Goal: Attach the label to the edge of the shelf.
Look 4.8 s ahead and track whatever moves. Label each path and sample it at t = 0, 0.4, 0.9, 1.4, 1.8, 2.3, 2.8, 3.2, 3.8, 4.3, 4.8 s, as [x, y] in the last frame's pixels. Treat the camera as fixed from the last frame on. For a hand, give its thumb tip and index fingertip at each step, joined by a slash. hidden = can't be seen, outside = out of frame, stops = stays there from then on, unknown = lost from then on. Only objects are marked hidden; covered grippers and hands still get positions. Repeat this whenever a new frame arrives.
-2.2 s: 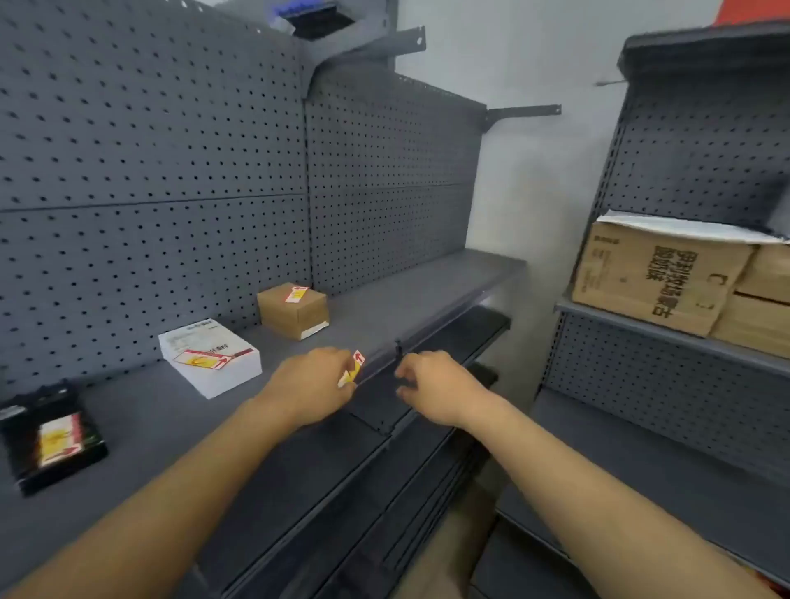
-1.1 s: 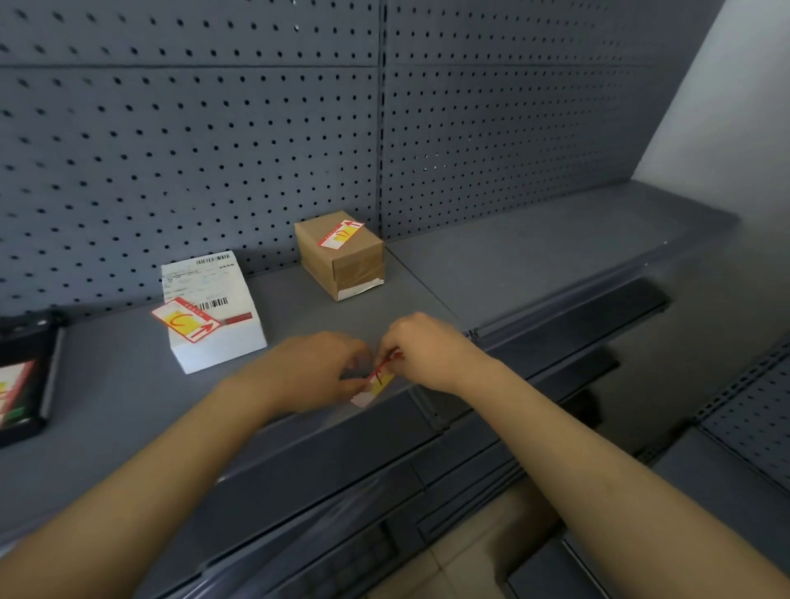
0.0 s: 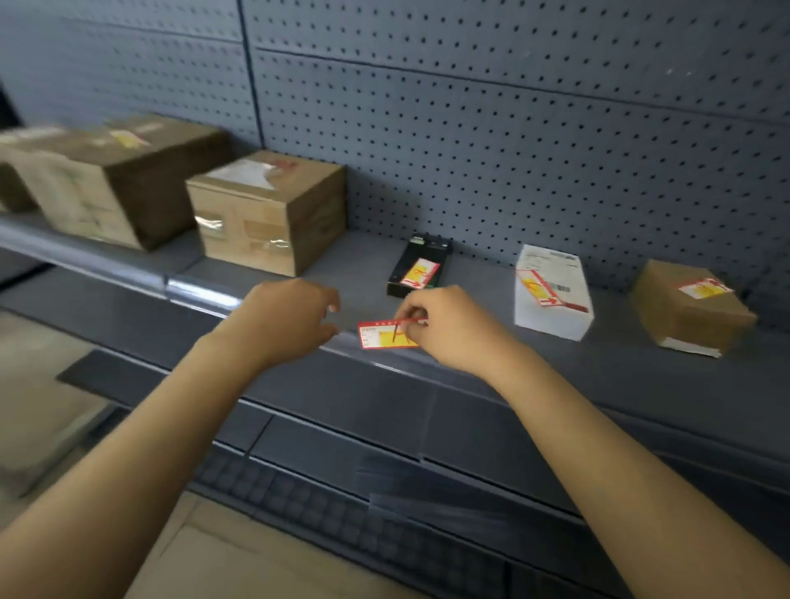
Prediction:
red and yellow label marked A: [389, 335] [23, 309] outside outside outside outside outside outside outside outside outside
left hand: [338, 323]/[340, 304] outside outside outside outside outside outside outside outside outside outside
right hand: [405, 322]/[395, 323] [57, 296]/[48, 301] outside outside outside outside outside outside outside outside outside

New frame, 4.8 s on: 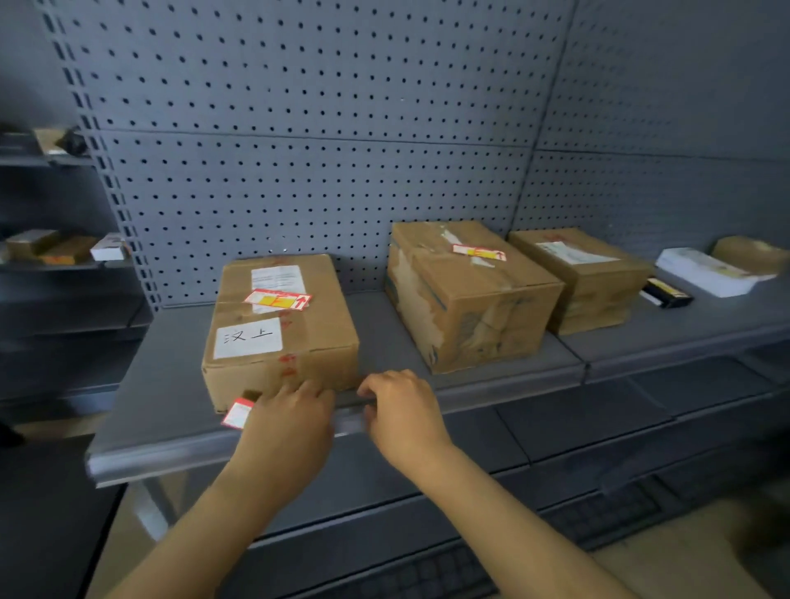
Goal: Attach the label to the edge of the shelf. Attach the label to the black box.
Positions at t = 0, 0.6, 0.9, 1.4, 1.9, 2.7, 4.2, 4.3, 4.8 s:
red and yellow label marked B: hidden [668, 287] [668, 287] [668, 287] [668, 287] [681, 280] [656, 345] [636, 354] [546, 379]
left hand: [302, 464]/[309, 443] [619, 411]/[611, 385] [744, 402]/[734, 378] [733, 330]/[729, 317] [680, 285]/[677, 275] [646, 267]/[648, 261] [625, 341]/[620, 327] [601, 346]/[599, 330] [493, 378]/[495, 355]
right hand: [372, 400]/[357, 387] [643, 425]/[632, 410] [788, 418]/[772, 399] [780, 351]/[769, 342] [730, 291]/[716, 288] [679, 271]/[679, 275] [666, 335]/[658, 338] [648, 345]/[640, 347] [560, 368]/[548, 370]

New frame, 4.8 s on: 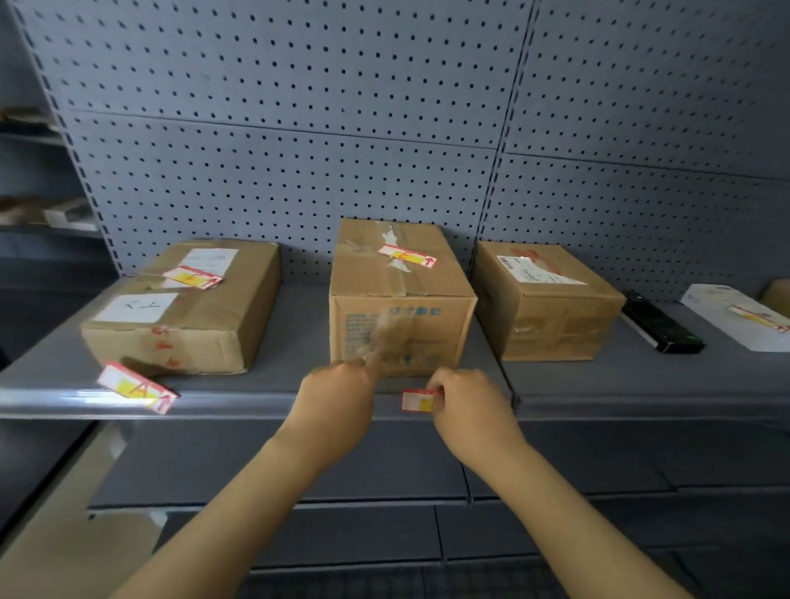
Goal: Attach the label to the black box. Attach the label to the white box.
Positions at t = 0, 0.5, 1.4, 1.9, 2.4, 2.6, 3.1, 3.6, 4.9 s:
red and yellow label marked B: [421, 401] [426, 387] [412, 383] [396, 392] [398, 397] [394, 396] [384, 392] stops
left hand: [362, 388]/[376, 365] [373, 416]/[386, 397] [373, 415]/[386, 392] [373, 419]/[385, 398] [367, 415]/[381, 393] [354, 415]/[369, 394] [347, 388]/[365, 371] [491, 377]/[495, 367] [773, 320]/[773, 311]
right hand: [441, 392]/[430, 391] [444, 384]/[434, 383] [428, 379]/[418, 374] [410, 385]/[401, 384] [400, 385]/[392, 377] [398, 382]/[389, 371] [390, 369]/[377, 361] [537, 384]/[528, 374] outside

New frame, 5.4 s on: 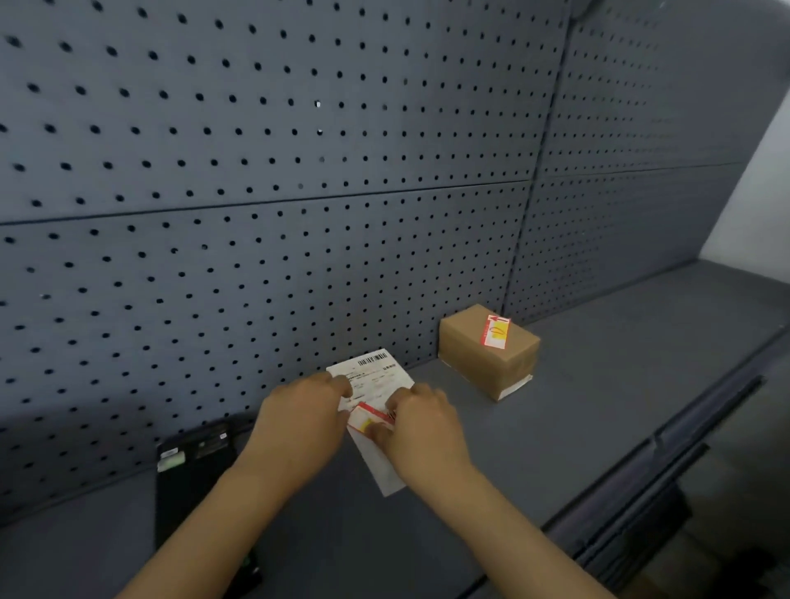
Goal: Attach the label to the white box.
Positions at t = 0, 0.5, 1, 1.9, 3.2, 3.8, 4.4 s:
red and yellow label marked C: [369, 420] [372, 423] [368, 436] outside hidden hidden hidden
left hand: [350, 401]/[353, 378] [345, 393]/[347, 381] [319, 417]/[322, 394] outside unknown
right hand: [371, 415]/[391, 395] [362, 420]/[375, 413] [362, 428]/[359, 425] outside outside unknown

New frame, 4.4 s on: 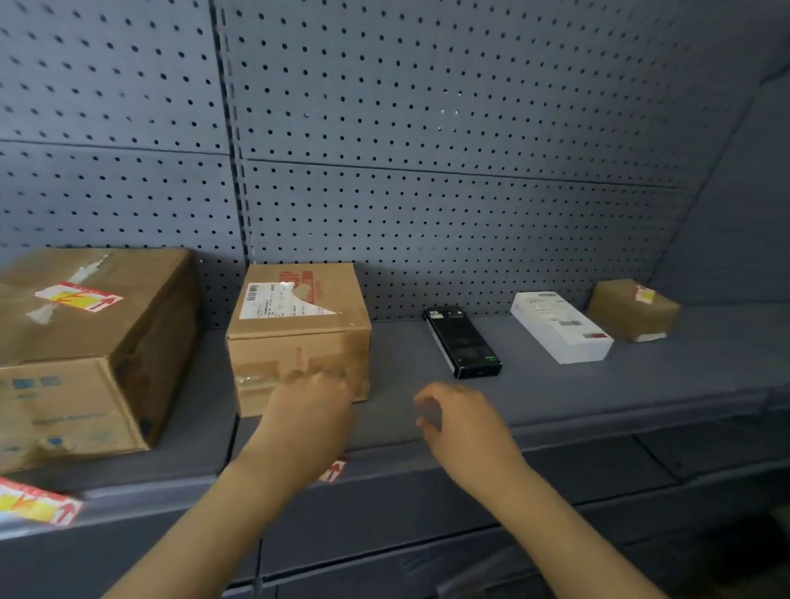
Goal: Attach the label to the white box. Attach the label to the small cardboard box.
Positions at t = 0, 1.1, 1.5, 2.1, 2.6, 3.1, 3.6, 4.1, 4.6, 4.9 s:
red and yellow label marked D: [644, 295] [644, 295] [644, 295] [625, 307] [630, 300] [644, 303] [634, 320] [571, 353] [527, 388] [525, 408]
left hand: [338, 400]/[348, 390] [627, 315]/[623, 305] [628, 286]/[624, 282] [634, 277]/[626, 278] [630, 275]/[620, 276] [639, 281]/[631, 278] [648, 298]/[638, 292] [564, 335]/[552, 329] [505, 389]/[501, 382] [508, 419]/[507, 413]
right hand: [417, 412]/[411, 390] [669, 331]/[660, 323] [663, 295]/[651, 291] [649, 293]/[636, 288] [649, 291]/[648, 281] [670, 279]/[661, 283] [674, 302]/[662, 307] [607, 334]/[597, 339] [559, 374]/[550, 377] [555, 397]/[546, 399]

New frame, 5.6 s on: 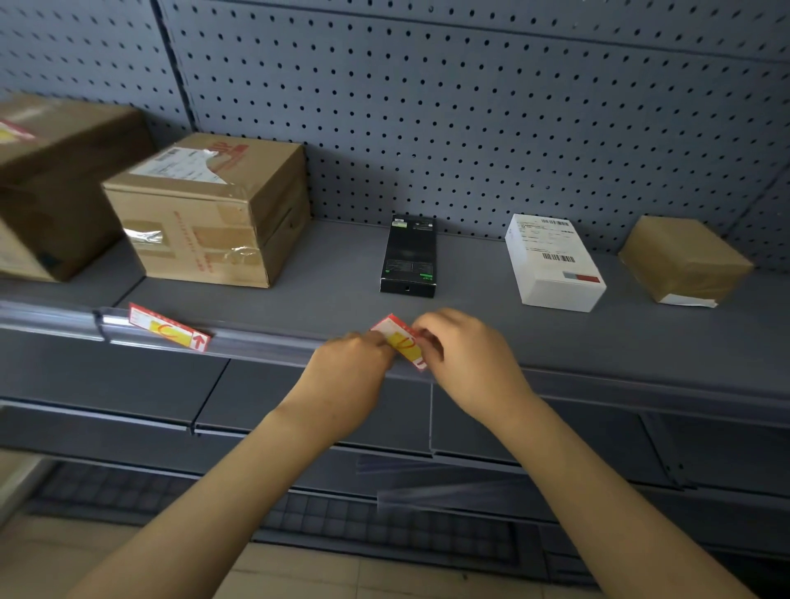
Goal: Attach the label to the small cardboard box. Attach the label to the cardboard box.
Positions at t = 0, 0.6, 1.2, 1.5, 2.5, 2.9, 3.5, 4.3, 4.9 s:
red and yellow label marked D: [401, 342] [386, 355] hidden hidden hidden hidden [401, 354] stops
red and yellow label with arrow: [12, 131] [12, 131] [12, 131] [12, 131] outside outside outside [392, 420] [599, 439]
left hand: [372, 358]/[389, 354] [279, 358]/[293, 339] outside outside outside outside outside [359, 395]/[385, 372] [581, 410]/[587, 387]
right hand: [418, 338]/[417, 336] [366, 361]/[357, 345] outside outside outside outside outside [394, 429]/[392, 408] [632, 452]/[615, 432]

